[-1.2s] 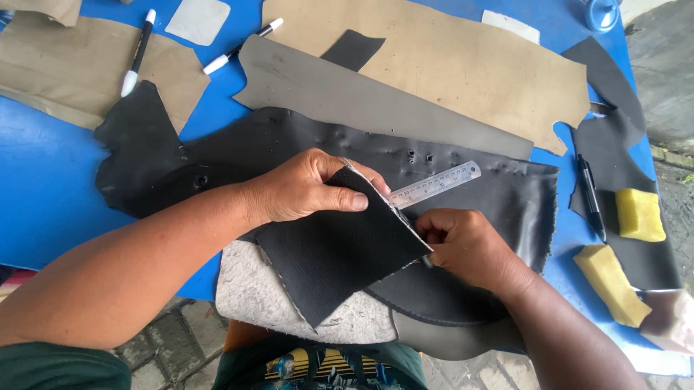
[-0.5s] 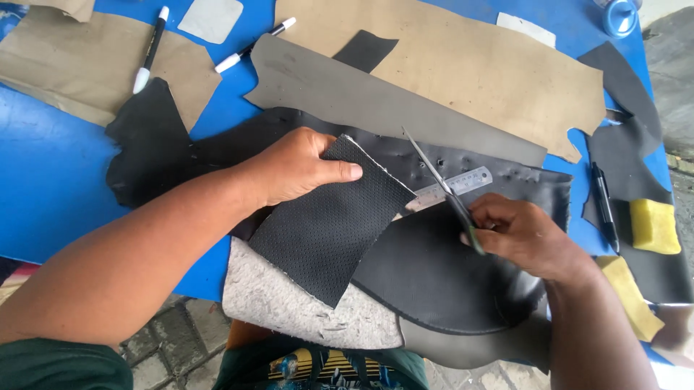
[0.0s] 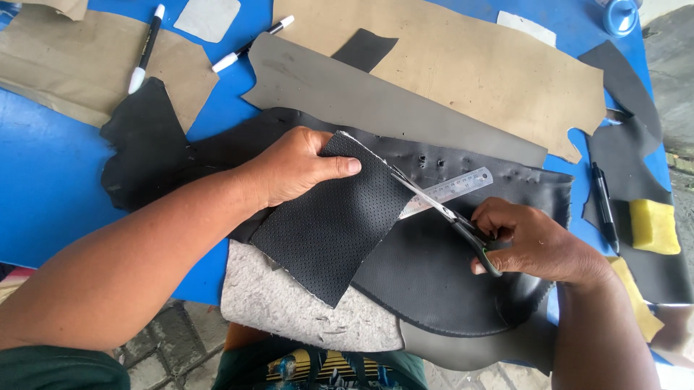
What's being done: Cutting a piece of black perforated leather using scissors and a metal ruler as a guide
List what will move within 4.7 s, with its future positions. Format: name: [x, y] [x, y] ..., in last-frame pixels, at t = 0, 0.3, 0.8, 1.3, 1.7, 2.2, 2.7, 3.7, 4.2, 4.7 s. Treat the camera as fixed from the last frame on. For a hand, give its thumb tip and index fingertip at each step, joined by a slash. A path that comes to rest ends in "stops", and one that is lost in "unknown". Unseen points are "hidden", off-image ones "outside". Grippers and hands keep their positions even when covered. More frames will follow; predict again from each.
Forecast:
black perforated leather piece: [332, 222] [332, 223] [331, 223] [333, 230] [333, 238] [334, 244] [333, 245] [339, 241] [342, 235] [343, 234]
black-handled scissors: [451, 217] [452, 217] [450, 218] [443, 217] [436, 219] [428, 219] [422, 216] [425, 204] [433, 213] [427, 208]
left hand: [358, 166]/[371, 155] [359, 168]/[372, 155] [357, 175]/[371, 157] [360, 181]/[372, 166] [365, 190]/[374, 181] [375, 188]/[382, 187] [380, 190]/[383, 184] [360, 198]/[355, 197] [366, 191]/[375, 180] [368, 188]/[377, 170]
right hand: [474, 270]/[478, 238] [477, 269]/[486, 246] [475, 264]/[486, 248] [467, 266]/[477, 247] [460, 270]/[475, 250] [450, 268]/[474, 254] [441, 263]/[462, 250] [446, 249]/[458, 242] [454, 266]/[471, 245] [443, 259]/[463, 241]

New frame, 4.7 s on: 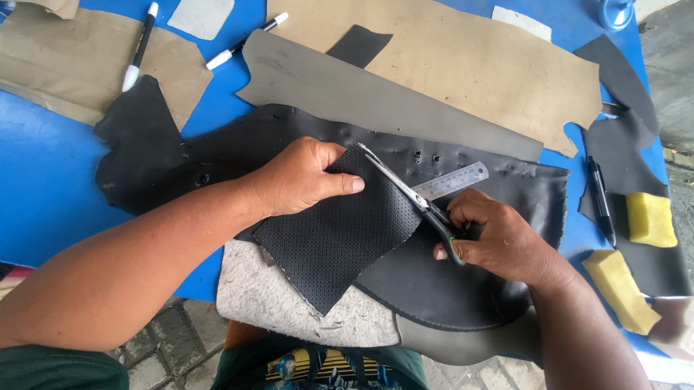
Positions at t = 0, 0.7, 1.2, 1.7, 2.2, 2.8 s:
black-handled scissors: [422, 204] [414, 203] [459, 205] [451, 212] [444, 212] [439, 214]
left hand: [362, 184]/[371, 166] [364, 194]/[373, 183] [356, 179]/[366, 164] [354, 175]/[367, 159] [355, 176]/[366, 160] [357, 181]/[361, 173]
right hand: [438, 254]/[458, 237] [428, 250]/[448, 238] [475, 255]/[485, 236] [477, 261]/[484, 238] [466, 259]/[479, 245] [462, 262]/[475, 244]

